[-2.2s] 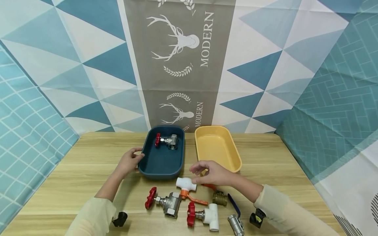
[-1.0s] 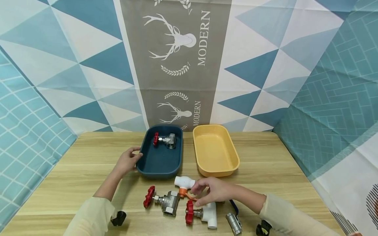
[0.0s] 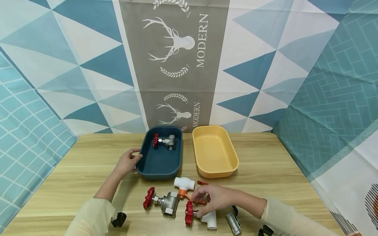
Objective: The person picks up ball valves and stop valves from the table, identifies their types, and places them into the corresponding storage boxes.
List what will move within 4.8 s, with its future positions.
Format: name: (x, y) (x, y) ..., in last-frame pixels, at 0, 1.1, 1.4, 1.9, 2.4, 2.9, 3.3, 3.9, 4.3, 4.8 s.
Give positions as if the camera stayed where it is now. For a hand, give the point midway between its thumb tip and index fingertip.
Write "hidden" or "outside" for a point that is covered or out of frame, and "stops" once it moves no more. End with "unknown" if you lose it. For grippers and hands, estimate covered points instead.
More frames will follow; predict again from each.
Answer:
white plastic stop valve with red handwheel: (202, 214) (202, 214) (202, 214) (202, 214) (202, 217) (201, 215) (201, 209) (201, 199) (201, 194) (199, 192)
right hand: (191, 210) (191, 213) (192, 213) (191, 214) (190, 215) (188, 215) (188, 208) (188, 198) (189, 192) (187, 191)

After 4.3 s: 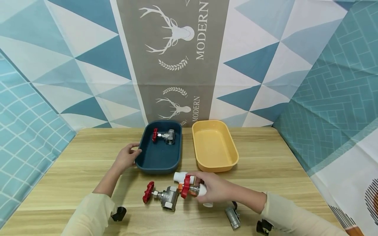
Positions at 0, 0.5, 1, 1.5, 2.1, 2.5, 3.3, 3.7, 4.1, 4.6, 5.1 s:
white plastic stop valve with red handwheel: (200, 190) (199, 188) (197, 183) (194, 180) (192, 176) (190, 174) (186, 170) (184, 167) (182, 166) (180, 163) (178, 162)
right hand: (188, 188) (186, 187) (182, 182) (181, 180) (178, 175) (176, 173) (172, 168) (171, 166) (169, 164) (167, 162) (166, 160)

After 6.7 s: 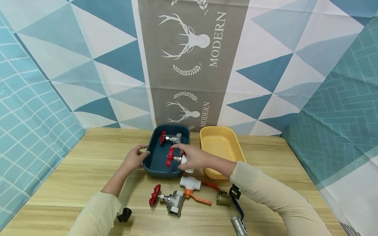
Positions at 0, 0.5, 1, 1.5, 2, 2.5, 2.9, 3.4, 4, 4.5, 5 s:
white plastic stop valve with red handwheel: (182, 159) (180, 158) (179, 157) (178, 155) (176, 154) (175, 152) stops
right hand: (170, 158) (168, 157) (168, 155) (167, 153) (165, 152) (163, 151) stops

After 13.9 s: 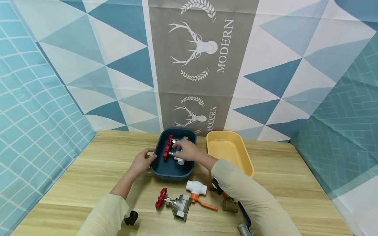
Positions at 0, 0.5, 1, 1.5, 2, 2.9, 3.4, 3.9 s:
right hand: (169, 152) (170, 152) (172, 153) (173, 157) (174, 161) (176, 172) (176, 178) (176, 184)

